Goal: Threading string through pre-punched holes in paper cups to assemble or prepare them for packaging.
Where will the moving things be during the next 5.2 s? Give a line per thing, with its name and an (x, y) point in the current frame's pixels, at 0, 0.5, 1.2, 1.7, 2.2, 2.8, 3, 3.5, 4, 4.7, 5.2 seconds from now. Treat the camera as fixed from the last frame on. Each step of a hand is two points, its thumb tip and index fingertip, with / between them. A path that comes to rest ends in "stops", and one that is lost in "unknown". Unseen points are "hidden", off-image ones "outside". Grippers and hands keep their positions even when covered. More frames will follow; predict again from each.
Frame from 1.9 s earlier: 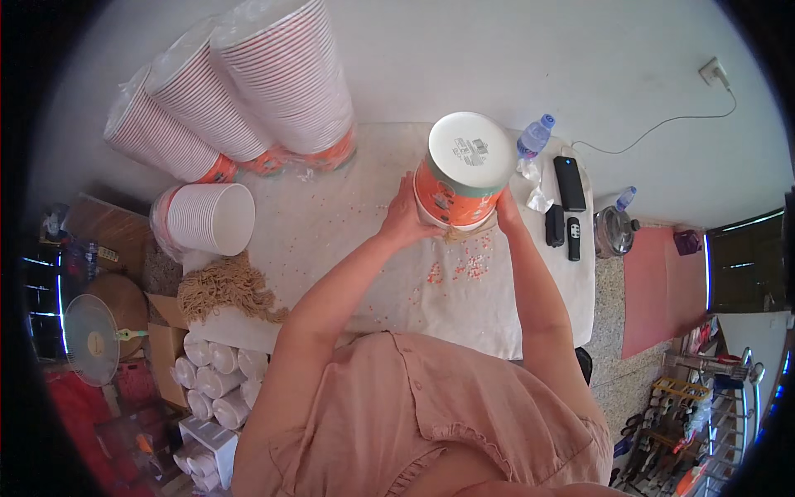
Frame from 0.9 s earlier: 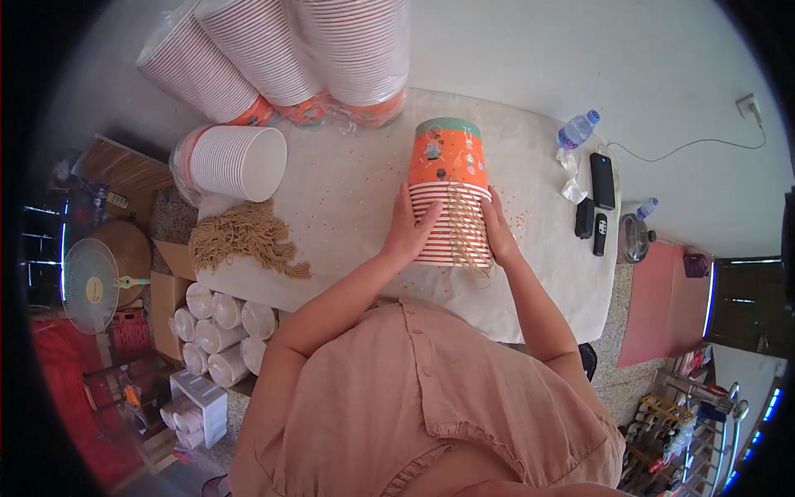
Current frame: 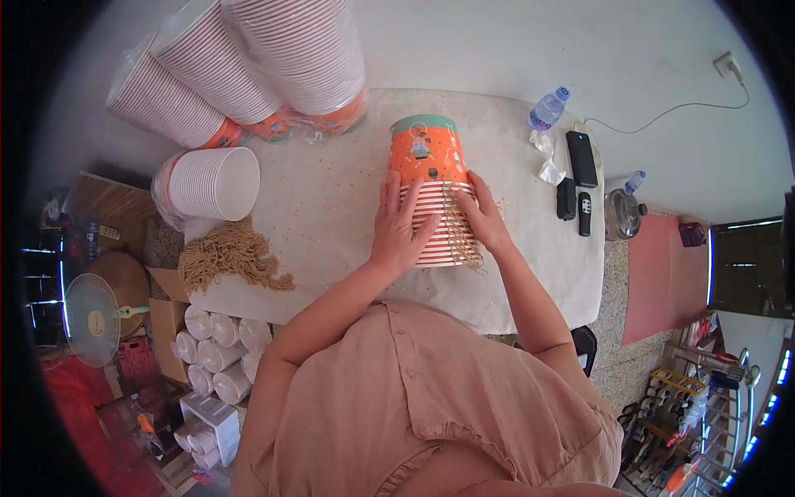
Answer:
stack of orange paper buckets with string handles: (432, 190) (430, 192) (426, 191) (423, 191) (422, 192) (418, 200) (421, 202) (494, 152) (504, 147) stops
left hand: (437, 218)/(417, 179) (435, 218)/(417, 183) (418, 215)/(396, 182) (418, 216)/(394, 182) (415, 218)/(392, 186) (414, 233)/(389, 199) (417, 239)/(394, 201) (450, 167)/(443, 136) (466, 142)/(460, 126) (448, 186)/(436, 156) (459, 191)/(446, 160)
right hand: (460, 192)/(469, 175) (449, 186)/(465, 162) (467, 248)/(482, 210) (468, 247)/(475, 207) (463, 246)/(464, 208) (461, 201)/(447, 214) (466, 203)/(449, 203) (519, 214)/(536, 148) (508, 200)/(531, 148) (491, 209)/(516, 163) (478, 204)/(514, 168)

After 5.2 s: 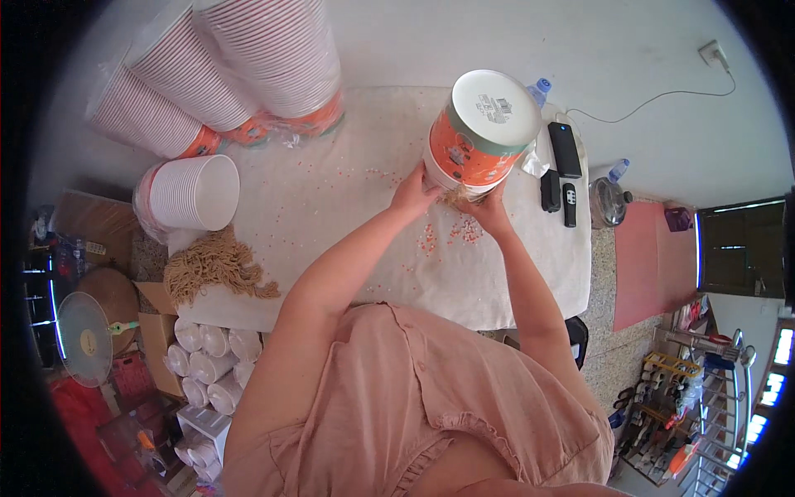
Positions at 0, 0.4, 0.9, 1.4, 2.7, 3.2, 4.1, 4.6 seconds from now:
stack of orange paper buckets with string handles: (479, 138) (480, 138) (476, 134) (477, 136) (476, 138) (470, 139) (450, 131) (436, 166)
left hand: (439, 189)/(425, 158) (444, 191)/(427, 128) (450, 193)/(425, 136) (437, 189)/(411, 130) (457, 182)/(437, 130) (437, 184)/(421, 139) (436, 166)/(411, 155) (430, 197)/(396, 178)
right hand: (460, 200)/(495, 163) (524, 154)/(509, 141) (515, 159)/(502, 146) (543, 143)/(556, 113) (484, 152)/(488, 123) (492, 150)/(508, 118) (491, 147)/(482, 144) (477, 183)/(467, 181)

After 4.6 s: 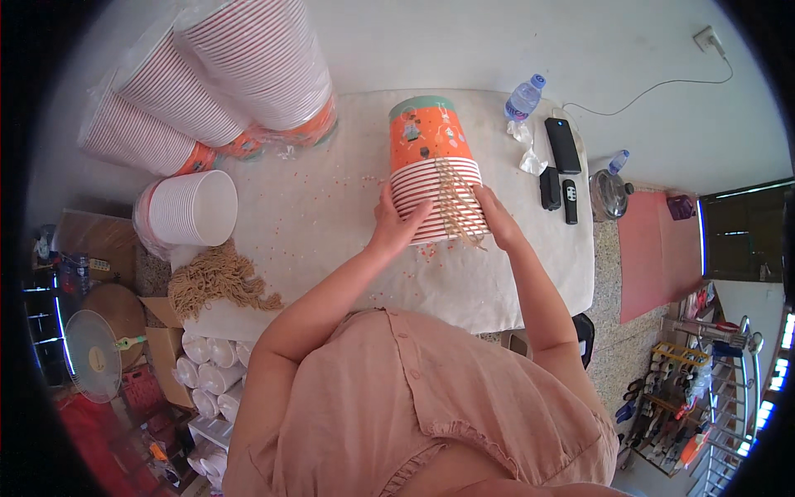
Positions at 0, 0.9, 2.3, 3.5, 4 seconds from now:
left hand: (430, 203)/(395, 184) (444, 191)/(395, 167) (428, 180)/(394, 167) (436, 185)/(397, 167) (431, 181)/(398, 167)
right hand: (477, 186)/(467, 184) (464, 182)/(484, 159) (477, 183)/(477, 177) (472, 179)/(474, 173) (474, 172)/(475, 168)

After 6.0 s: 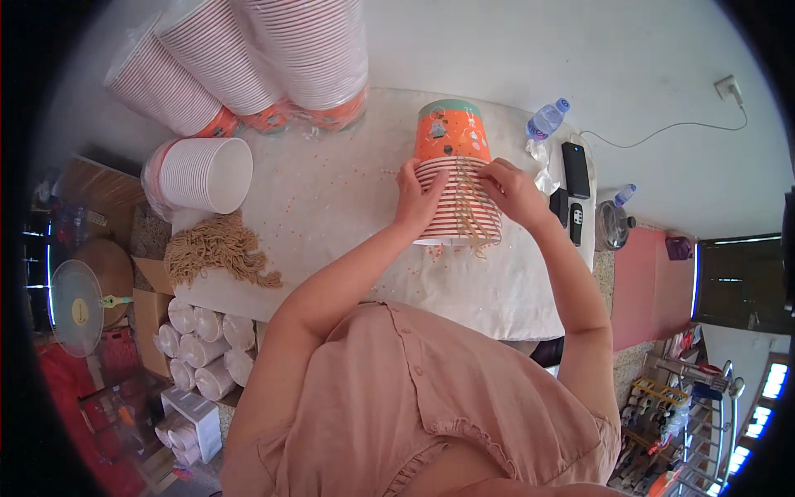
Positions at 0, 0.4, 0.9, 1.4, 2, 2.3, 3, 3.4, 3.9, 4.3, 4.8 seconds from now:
left hand: (446, 174)/(418, 161) (446, 186)/(418, 164) (449, 188)/(417, 164) (449, 183)/(416, 163) (452, 188)/(421, 163) (447, 188)/(418, 164) (460, 190)/(423, 159) (459, 207)/(428, 169) (461, 215)/(428, 174) (453, 198)/(421, 171) (449, 190)/(417, 168)
right hand: (487, 182)/(485, 175) (481, 221)/(492, 187) (482, 217)/(498, 183) (481, 178)/(487, 149) (471, 180)/(472, 148) (480, 178)/(478, 149) (482, 182)/(487, 153) (483, 181)/(490, 154) (485, 186)/(498, 161) unknown

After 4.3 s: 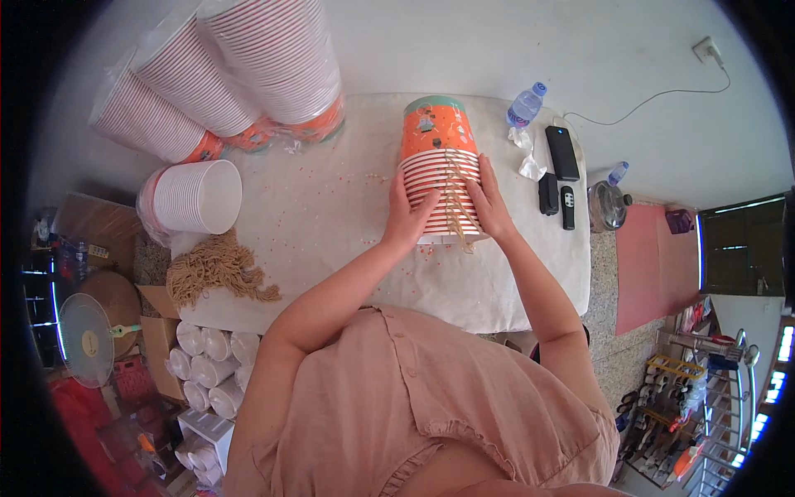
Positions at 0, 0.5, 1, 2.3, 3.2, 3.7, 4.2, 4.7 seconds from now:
stack of orange paper buckets with string handles: (441, 166) (442, 168) (442, 170) (454, 159) stops
left hand: (437, 194)/(404, 171) (432, 187)/(399, 169) (418, 172)/(400, 166) (419, 211)/(400, 167) (434, 223)/(403, 154) (436, 221)/(409, 152) unknown

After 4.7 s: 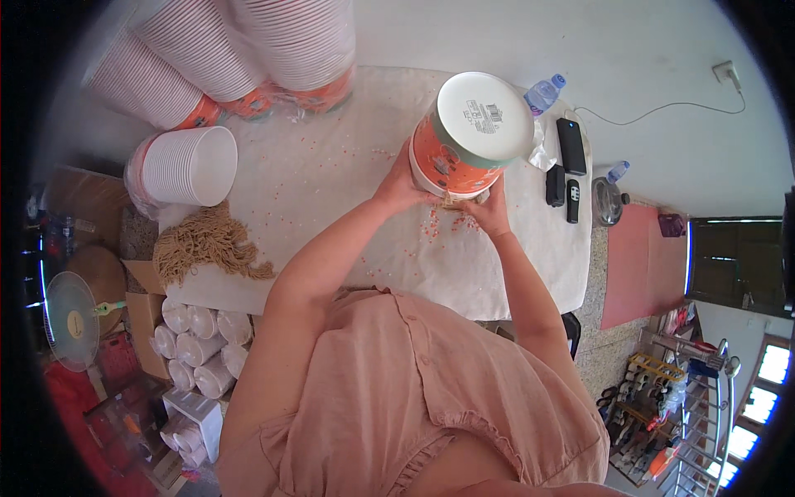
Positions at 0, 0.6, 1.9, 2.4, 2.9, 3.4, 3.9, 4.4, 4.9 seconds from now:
stack of orange paper buckets with string handles: (467, 139) (466, 137) (449, 155) (445, 155) (442, 154) (442, 156) (440, 157) (442, 158) (418, 172)
left hand: (442, 201)/(420, 134) (434, 194)/(412, 126) (438, 183)/(417, 166) (415, 149)/(401, 135) (430, 149)/(403, 125) (427, 163)/(421, 150) (429, 162)/(418, 160) (430, 169)/(418, 167) (351, 171)/(368, 177)
right hand: (458, 203)/(495, 157) (465, 201)/(499, 157) (483, 172)/(483, 164) (477, 159)/(482, 138) (475, 155)/(475, 137) (471, 153)/(470, 142) (480, 217)/(493, 226) (454, 201)/(451, 184) (423, 239)/(417, 220)

